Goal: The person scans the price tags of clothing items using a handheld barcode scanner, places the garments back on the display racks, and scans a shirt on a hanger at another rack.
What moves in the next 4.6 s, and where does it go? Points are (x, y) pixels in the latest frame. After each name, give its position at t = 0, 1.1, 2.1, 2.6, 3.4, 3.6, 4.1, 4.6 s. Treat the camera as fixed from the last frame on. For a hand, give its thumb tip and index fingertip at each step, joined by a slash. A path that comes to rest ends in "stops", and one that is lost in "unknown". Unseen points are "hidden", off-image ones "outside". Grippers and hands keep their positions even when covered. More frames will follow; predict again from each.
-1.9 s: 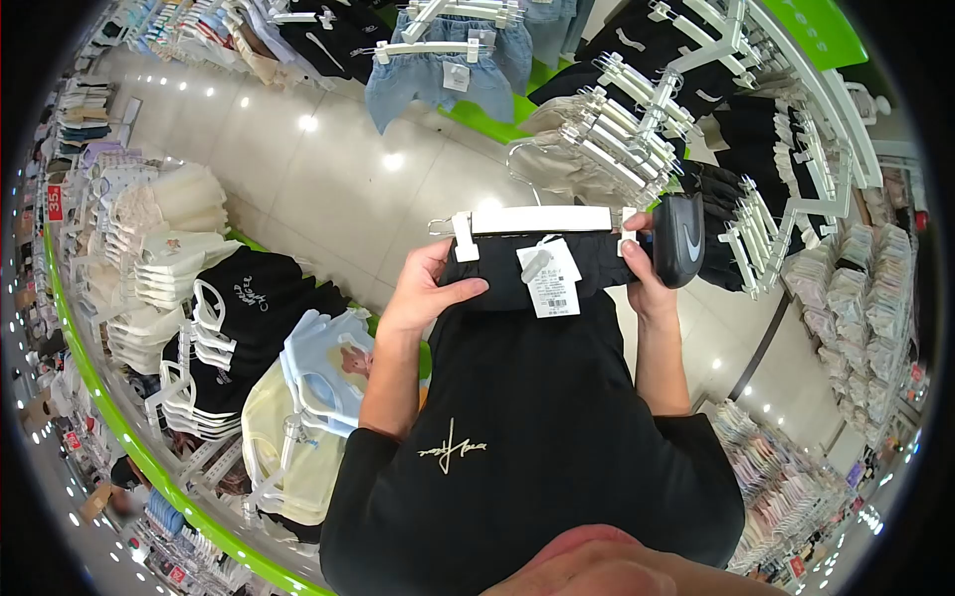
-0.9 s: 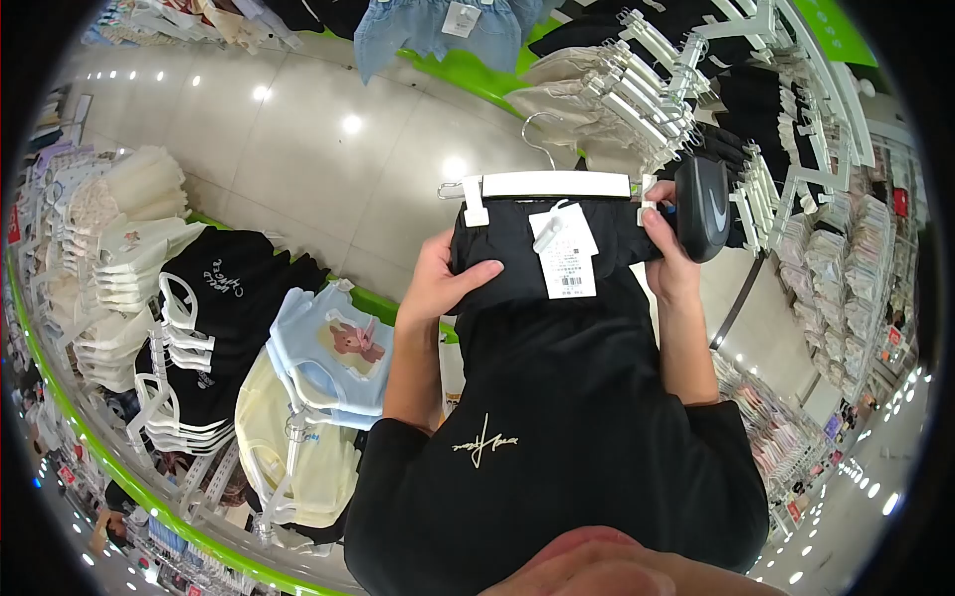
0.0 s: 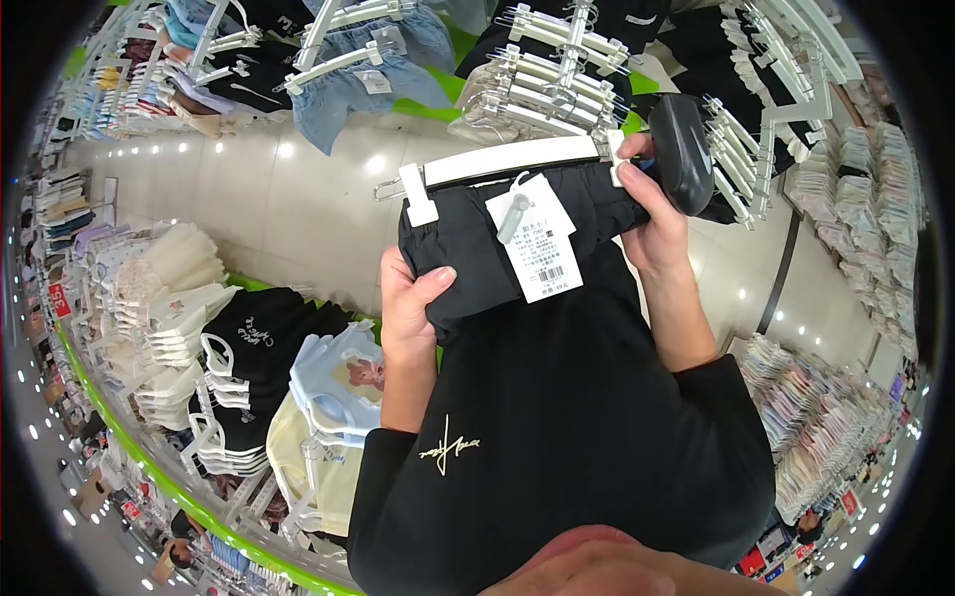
black handheld barcode scanner: (680, 152) (718, 162) (707, 242) (738, 265) (798, 135) (785, 83) (739, 7) outside
plain black shorts on a white clip hanger: (516, 235) (595, 223) (646, 202) (727, 178) (778, 122) (745, 87) (693, 24) (657, 6)
left hand: (450, 268)/(454, 237) (541, 242)/(538, 229) (639, 217)/(623, 201) (709, 257)/(728, 213) (656, 188)/(651, 164) (615, 167)/(607, 144) (522, 131)/(511, 117) (510, 115)/(500, 106)
right hand: (624, 174)/(635, 130) (670, 177)/(679, 150) (687, 270)/(690, 201) (712, 260)/(741, 217) (782, 133)/(803, 107) (770, 99)/(777, 82) (715, 6)/outside outside

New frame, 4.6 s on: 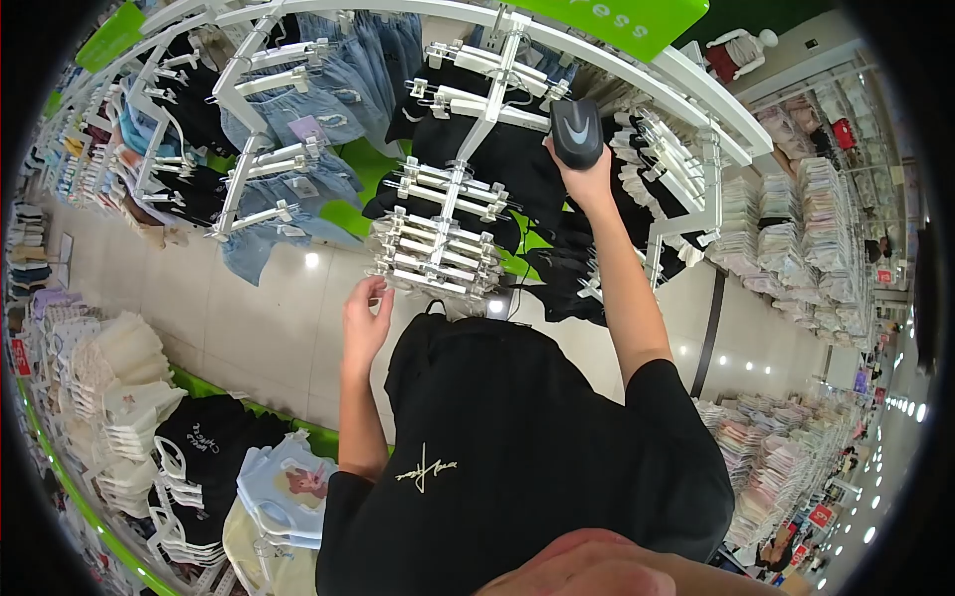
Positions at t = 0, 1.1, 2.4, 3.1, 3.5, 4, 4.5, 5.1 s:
black handheld barcode scanner: (576, 131) (718, 299) (505, 239) (532, 307) (587, 340) (737, 298) (724, 246) (749, 253)
plain black shorts on a white clip hanger: (525, 161) (613, 263) (457, 224) hidden hidden hidden hidden hidden
black shorts with white ruffle on a clip hanger: (642, 194) (642, 194) (642, 194) (642, 194) (642, 194) (642, 194) (642, 194) (657, 219)
left hand: (389, 291)/(383, 281) (379, 278)/(372, 264) (427, 217)/(435, 200) (385, 242)/(376, 220) (387, 238)/(380, 222) (375, 241)/(363, 228) (463, 314)/(448, 303) (499, 357)/(488, 349)
right hand: (547, 143)/(560, 132) (675, 281)/(706, 262) (506, 260)/(514, 228) (519, 324)/(532, 301) (560, 348)/(569, 332) (717, 293)/(723, 293) (708, 242)/(713, 237) (732, 250)/(743, 240)

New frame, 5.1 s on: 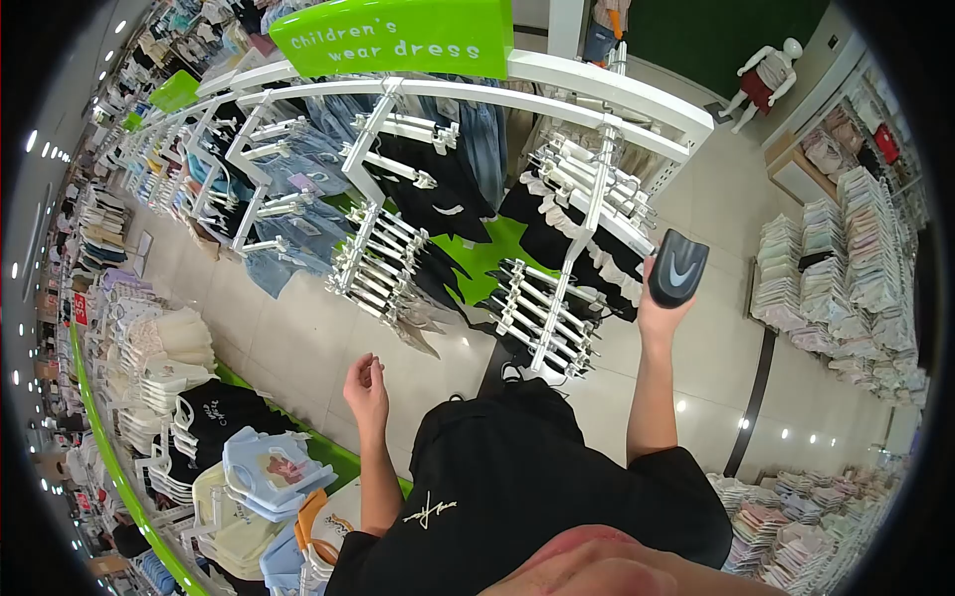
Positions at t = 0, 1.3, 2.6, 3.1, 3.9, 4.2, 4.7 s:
black handheld barcode scanner: (677, 268) (567, 510) (369, 343) (333, 493) (401, 353) (420, 325) (417, 325)
black shorts with white ruffle on a clip hanger: (579, 246) (493, 475) (383, 372) (342, 432) (390, 379) (377, 374) (375, 382)
left hand: (375, 364)/(372, 357) (366, 467)/(374, 416) (297, 411)/(303, 403) (285, 404)/(291, 393) (305, 417)/(330, 397) (284, 443)/(287, 418) (299, 441)/(303, 411)
right hand: (647, 265)/(666, 250) (515, 490)/(538, 474) (349, 362)/(353, 341) (323, 487)/(312, 475) (377, 364)/(385, 345) (397, 338)/(401, 327) (394, 340)/(399, 326)

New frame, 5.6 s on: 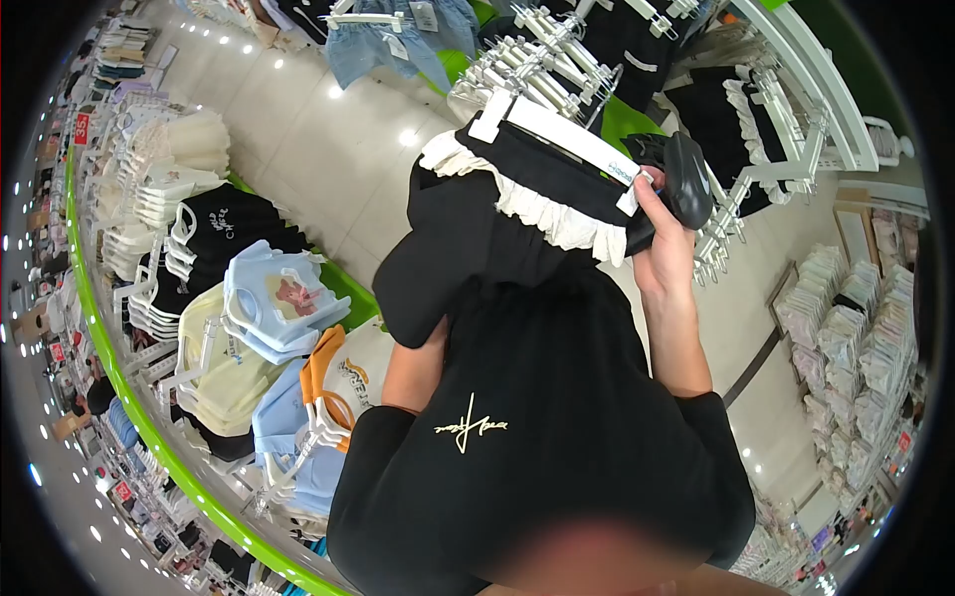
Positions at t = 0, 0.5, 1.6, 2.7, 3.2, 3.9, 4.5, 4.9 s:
black handheld barcode scanner: (683, 179) (685, 186) (676, 146) (655, 156) (621, 167) (601, 197) (595, 82) (636, 67)
black shorts with white ruffle on a clip hanger: (507, 223) (512, 232) (526, 220) (515, 240) (497, 257) (457, 243) (442, 155) (493, 107)
left hand: (490, 219)/(476, 180) (476, 240)/(471, 201) (512, 253)/(517, 216) (502, 250)/(500, 225) (458, 290)/(458, 275) (368, 302)/(373, 297) (407, 200)/(409, 204) (472, 157)/(464, 180)
right hand: (641, 183)/(647, 169) (638, 190)/(647, 175) (626, 158)/(638, 140) (609, 164)/(618, 152) (577, 173)/(590, 160) (556, 191)/(578, 178) (546, 78)/(571, 63) (590, 58)/(610, 49)

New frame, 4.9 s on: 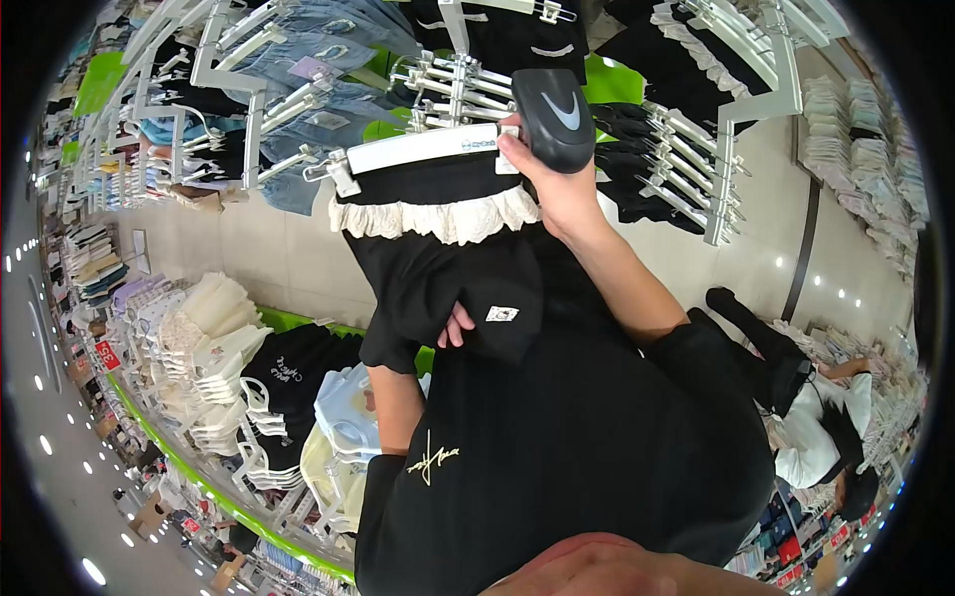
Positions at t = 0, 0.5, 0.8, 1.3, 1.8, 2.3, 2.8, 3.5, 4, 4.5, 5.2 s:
black handheld barcode scanner: (554, 119) (481, 134) (387, 181) (372, 238) (414, 201) (430, 157) (437, 164) (422, 190) (422, 232) (268, 331) (326, 245)
black shorts with white ruffle on a clip hanger: (445, 258) (376, 247) (323, 260) (310, 276) (305, 242) (317, 228) (322, 234) (285, 238) (317, 223) (256, 234) (280, 274)
left hand: (456, 296)/(463, 314) (372, 265)/(380, 251) (329, 283)/(338, 268) (313, 275)/(326, 256) (258, 239)/(280, 209) (257, 244)/(278, 217) (321, 262)/(329, 236) (269, 244)/(262, 225) (280, 219)/(290, 209) (234, 258)/(255, 218) (244, 294)/(260, 255)
right hand: (500, 145)/(514, 114) (425, 157)/(443, 128) (349, 195)/(362, 174) (339, 236)/(354, 220) (366, 203)/(387, 180) (380, 171)/(402, 143) (386, 175)/(408, 146) (375, 195)/(401, 166) (370, 218)/(397, 195) (273, 303)/(256, 290) (303, 275)/(297, 208)

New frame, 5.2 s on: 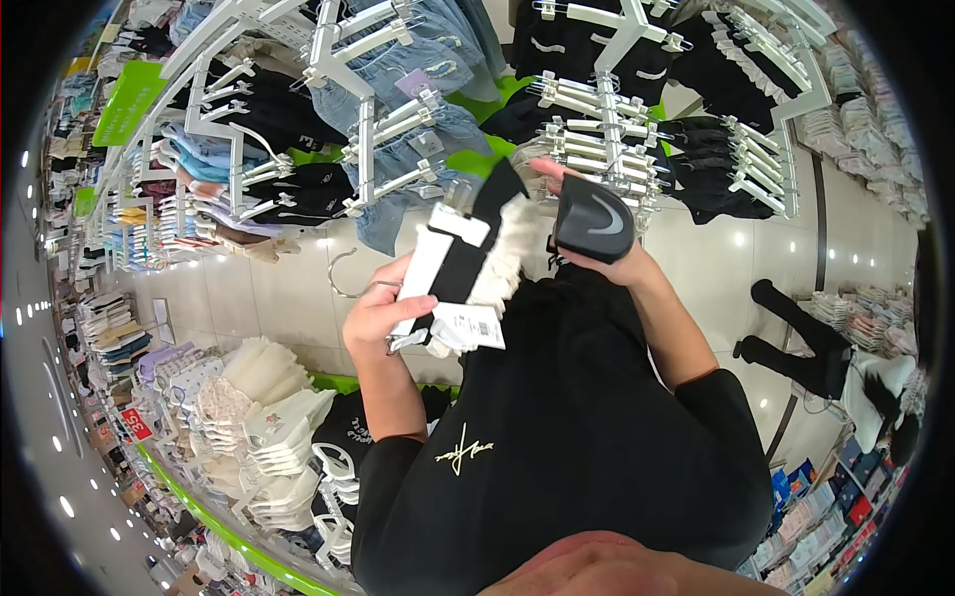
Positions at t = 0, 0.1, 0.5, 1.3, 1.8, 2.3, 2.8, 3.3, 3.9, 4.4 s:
black handheld barcode scanner: (594, 221) (584, 245) (574, 244) (624, 182) (611, 199) (580, 212) (589, 179) (611, 163) (612, 162) (624, 165)
black shorts with white ruffle on a clip hanger: (485, 276) (493, 290) (472, 258) (429, 213) (408, 235) (468, 292) (472, 233) (496, 202) (493, 207) (500, 201)
left hand: (430, 305)/(446, 257) (432, 314)/(453, 264) (379, 274)/(390, 227) (323, 231)/(330, 200) (356, 221)/(391, 181) (441, 255)/(442, 229) (336, 198)/(403, 184) (482, 234)/(444, 222) (464, 231)/(457, 233) (448, 236)/(448, 236)
right hand: (555, 260)/(544, 185) (560, 286)/(526, 208) (567, 284)/(553, 224) (590, 210)/(593, 185) (571, 230)/(565, 158) (563, 271)/(513, 202) (552, 223)/(544, 175) (568, 198)/(565, 151) (570, 196)/(569, 149) (582, 196)/(579, 146)

